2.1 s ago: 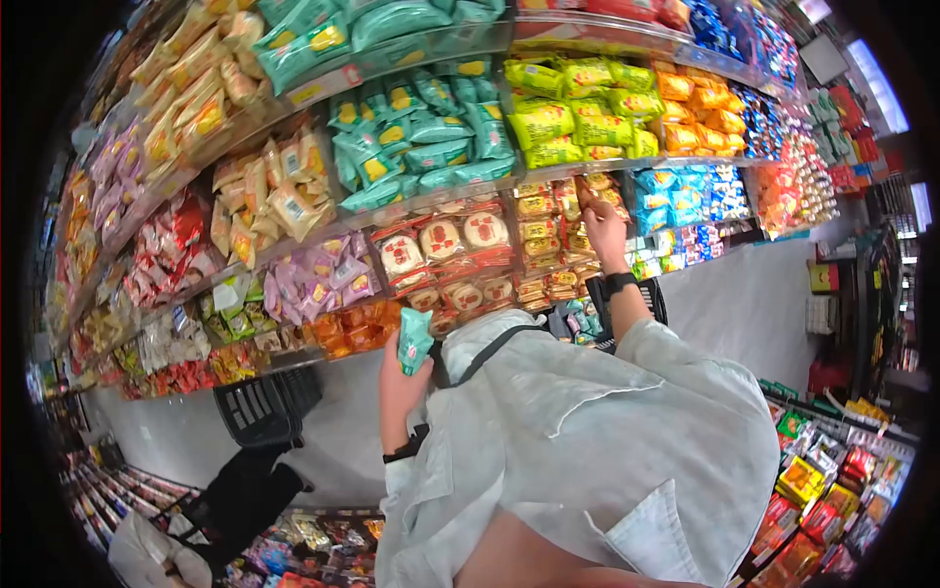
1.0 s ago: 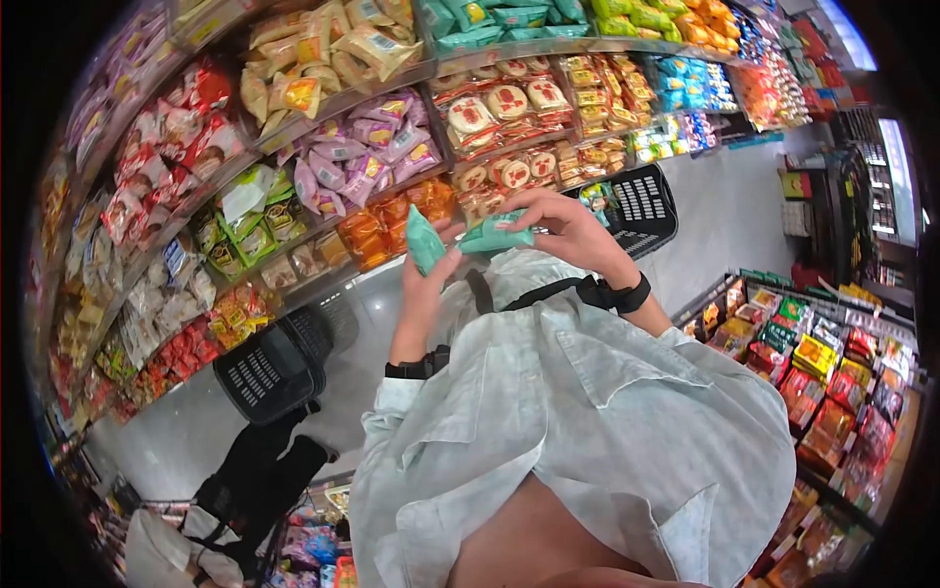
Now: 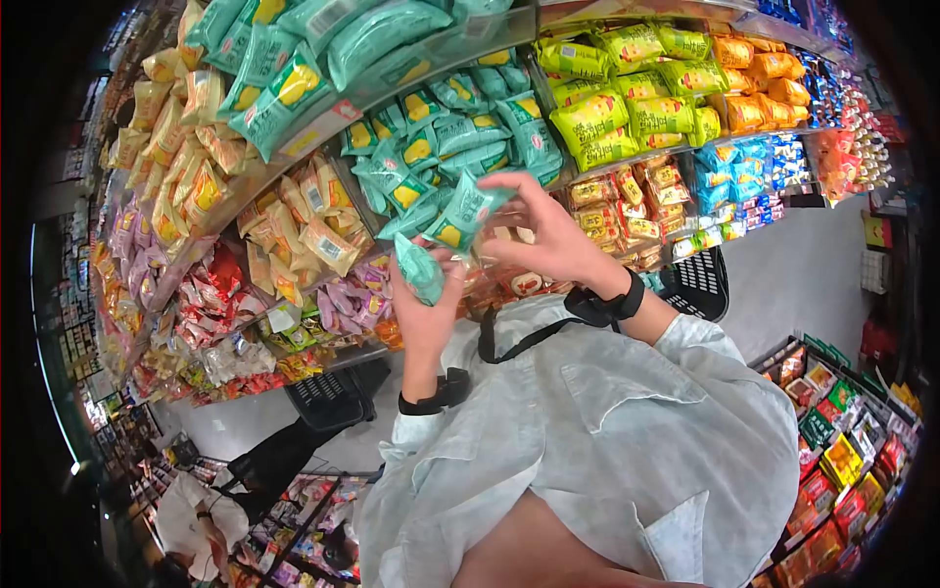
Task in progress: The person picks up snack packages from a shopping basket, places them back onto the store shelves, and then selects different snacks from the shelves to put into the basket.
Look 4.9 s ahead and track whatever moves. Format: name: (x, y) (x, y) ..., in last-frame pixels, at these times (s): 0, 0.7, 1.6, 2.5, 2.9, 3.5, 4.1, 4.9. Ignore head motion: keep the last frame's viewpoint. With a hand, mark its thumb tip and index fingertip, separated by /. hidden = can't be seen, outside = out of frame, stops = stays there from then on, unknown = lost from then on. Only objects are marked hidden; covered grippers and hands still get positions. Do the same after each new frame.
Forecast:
teal snack packet: (419, 269) (427, 283) (467, 254) (377, 159) hidden hidden hidden hidden
teal snack packet: (466, 212) (461, 175) hidden hidden hidden hidden hidden hidden
left hand: (459, 271)/(418, 238) (462, 286)/(434, 260) (473, 305)/(416, 256) (438, 348)/(417, 321) (430, 387)/(416, 364) (436, 394)/(435, 390) (522, 365)/(520, 360) (588, 320)/(585, 323)
right hand: (491, 246)/(484, 184) (479, 167)/(469, 155) (478, 275)/(481, 230) (367, 181)/(364, 138) (373, 176)/(370, 141) (616, 394)/(615, 396) (659, 380)/(655, 381) (674, 452)/(670, 452)

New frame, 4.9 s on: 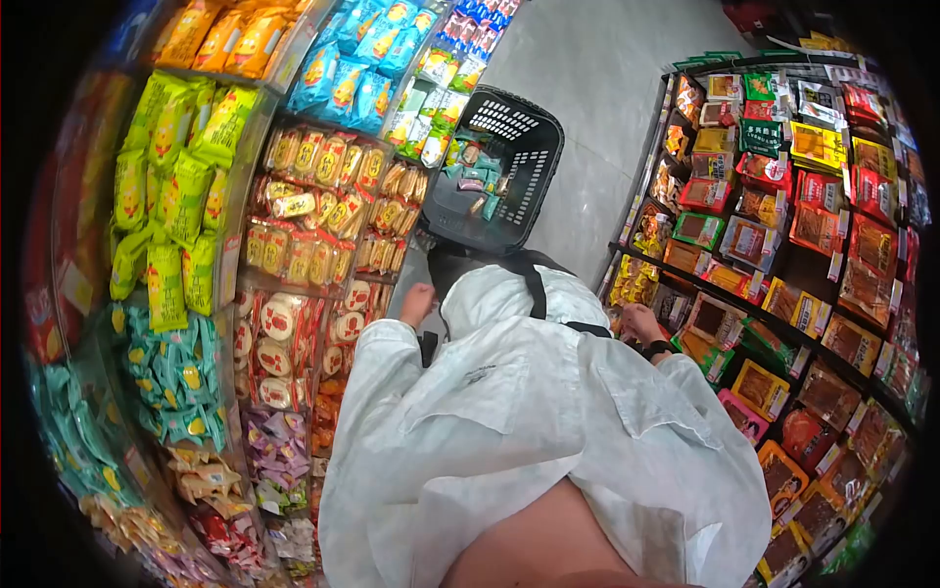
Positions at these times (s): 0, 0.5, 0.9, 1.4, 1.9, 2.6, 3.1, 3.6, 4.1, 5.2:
red and white round cracker pack: hidden hidden hidden (500, 193) hidden hidden (505, 196) hidden hidden (506, 224)
gold-brown wrapped snack: hidden hidden (480, 189) (476, 215) (484, 181) (482, 196) (482, 200) (475, 196) (476, 198) (484, 208)
teal snack packet: hidden hidden (492, 190) hidden hidden hidden hidden hidden hidden (489, 221)
left hand: (430, 286)/(432, 289) (427, 274)/(424, 276) (486, 263)/(460, 265) (476, 252)/(459, 247) (480, 250)/(464, 247) stops
right hand: (624, 307)/(621, 310) (585, 213)/(581, 212) (497, 178)/(494, 177) (483, 216)/(479, 213) (496, 183)/(491, 177) (486, 193)/(484, 191) (488, 196)/(483, 193) (486, 195)/(475, 191) (487, 195)/(478, 193) (499, 212)/(487, 210)

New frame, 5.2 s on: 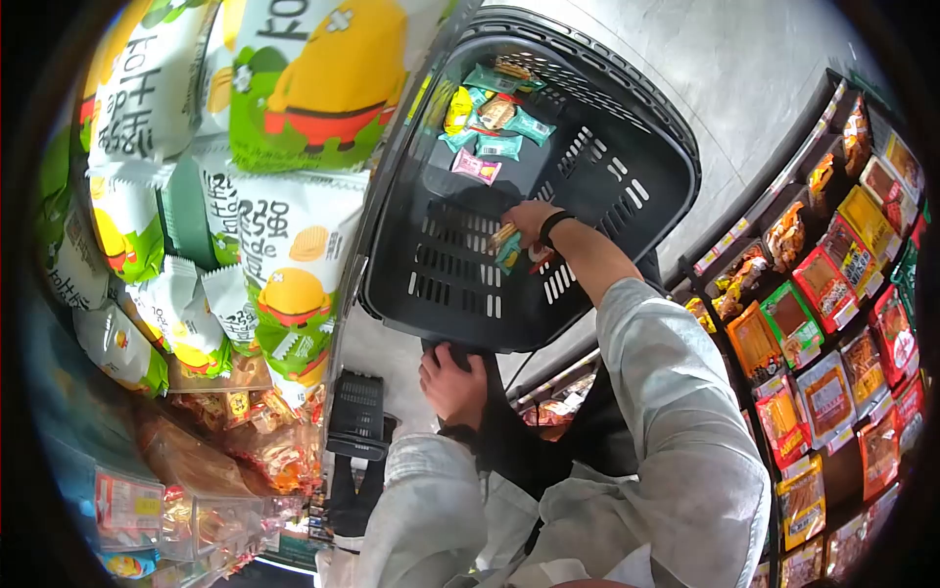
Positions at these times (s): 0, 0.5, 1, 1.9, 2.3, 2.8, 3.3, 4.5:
red and white round cracker pack: (539, 257) (547, 283) (547, 273) (637, 568) (613, 585) outside outside hidden
gold-brown wrapped snack: (504, 235) (494, 263) (506, 211) outside outside outside outside outside
teal snack packet: (510, 253) (502, 279) (484, 224) (651, 585) outside outside outside outside
teal snack packet: hidden hidden (535, 246) (608, 473) outside outside outside outside
left hand: (470, 356)/(446, 346) (466, 355)/(446, 346) (460, 360)/(441, 350) (343, 437)/(351, 428) outside outside outside (216, 546)/(215, 522)
right hand: (528, 246)/(510, 230) (520, 274)/(501, 260) (500, 244)/(494, 217) outside/(645, 575) outside outside outside outside

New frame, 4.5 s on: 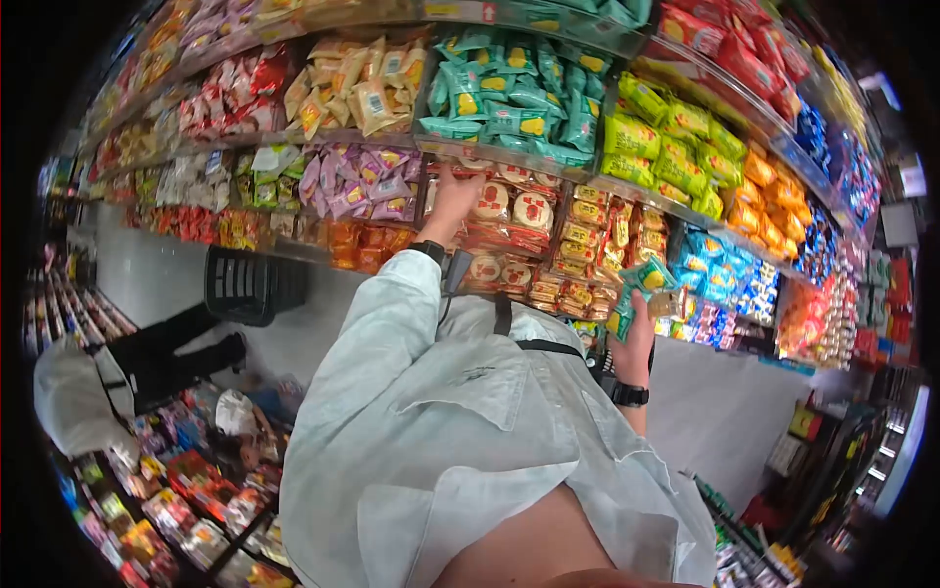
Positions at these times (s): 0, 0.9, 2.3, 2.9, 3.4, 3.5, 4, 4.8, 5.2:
gold-brown wrapped snack: (662, 303) (485, 331) (640, 244) (639, 247) hidden hidden hidden hidden hidden
teal snack packet: (649, 276) (441, 322) (468, 350) (474, 326) (409, 349) (385, 354) (341, 331) (381, 318) (383, 306)
teal snack packet: (624, 312) (482, 366) (620, 284) (594, 311) (511, 334) (487, 335) (469, 289) (511, 65) (517, 52)
left hand: (481, 174)/(454, 166) (445, 330)/(453, 316) (467, 354)/(458, 349) (478, 333)/(469, 315) (416, 357)/(413, 342) (392, 355)/(391, 349) (344, 324)/(346, 323) (377, 313)/(377, 315) (380, 302)/(379, 305)
right hand: (636, 296)/(636, 287) (473, 356)/(483, 335) (626, 266)/(642, 256) (611, 290)/(591, 289) (519, 316)/(510, 312) (498, 317)/(488, 310) (475, 303)/(481, 279) (525, 59)/(543, 63) (530, 71)/(538, 67)

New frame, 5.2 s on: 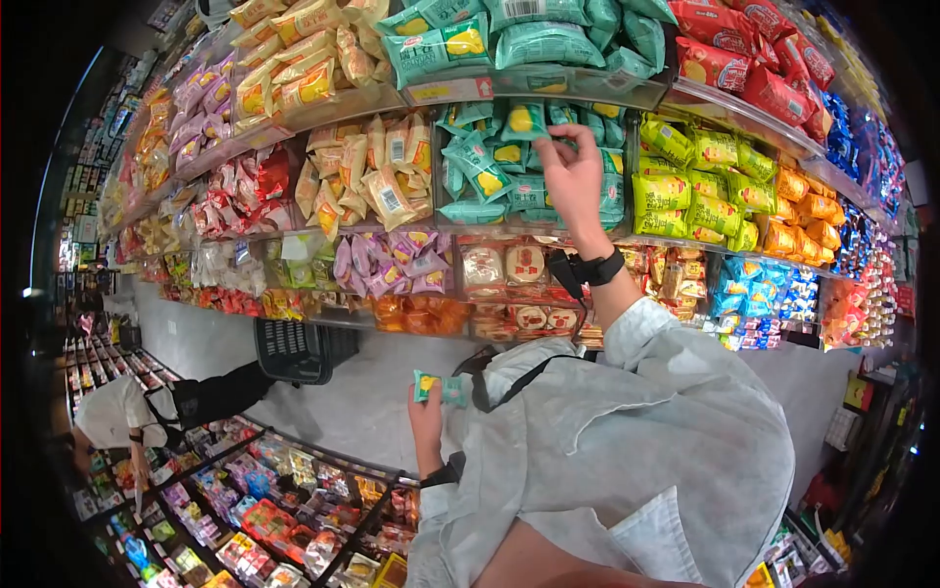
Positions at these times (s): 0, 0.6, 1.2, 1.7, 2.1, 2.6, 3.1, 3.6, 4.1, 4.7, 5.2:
teal snack packet: (439, 388) (393, 344) (396, 328) (510, 268) (610, 177) (609, 165) hidden hidden hidden hidden hidden
left hand: (435, 382)/(434, 383) (395, 339)/(396, 336) (393, 328)/(402, 310) (501, 287)/(482, 243) (597, 231)/(589, 188) (599, 221)/(599, 172) (551, 315)/(557, 272) (491, 410)/(499, 396) (507, 418)/(511, 399) (597, 444)/(596, 430) (585, 415)/(575, 399)
right hand: (543, 142)/(550, 134) (524, 123)/(534, 112) (439, 339)/(448, 312) (509, 304)/(529, 284) (588, 224)/(608, 198) (596, 252)/(606, 208) (586, 356)/(585, 346) (563, 466)/(561, 464) (566, 484)/(562, 484) (617, 495)/(613, 495) (674, 429)/(671, 430)

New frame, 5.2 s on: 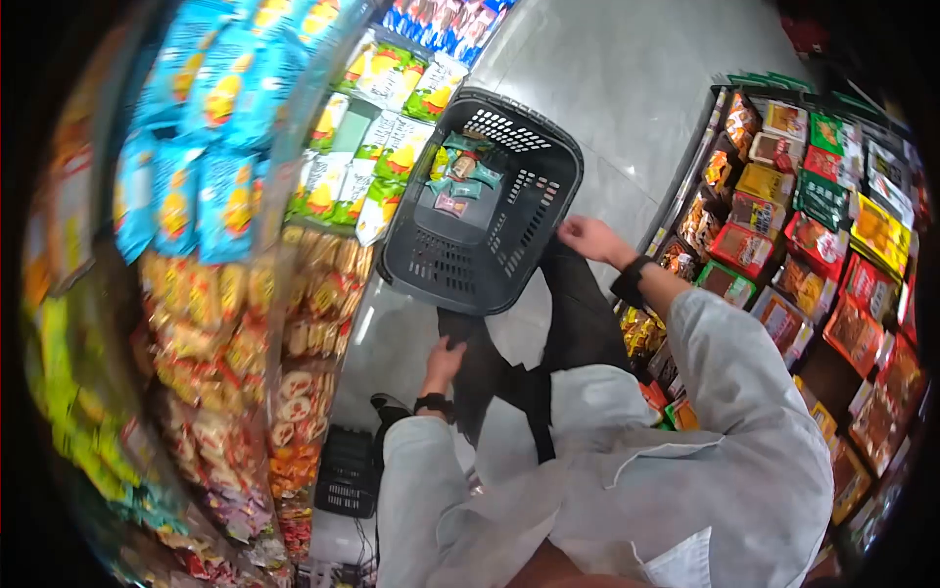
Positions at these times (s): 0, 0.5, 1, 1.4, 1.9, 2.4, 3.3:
bunch of cracker pack and teal packets: (468, 172) (465, 170) (477, 187) (477, 193) (479, 207) (479, 213) (480, 218)
left hand: (465, 344)/(445, 334) (475, 318)/(451, 311) (474, 312)/(451, 304) stops
right hand: (562, 235)/(564, 234) (464, 191)/(461, 156) (467, 199)/(470, 171) (469, 206)/(472, 176) (478, 207)/(470, 193) (475, 211)/(467, 202) (477, 218)/(466, 204)

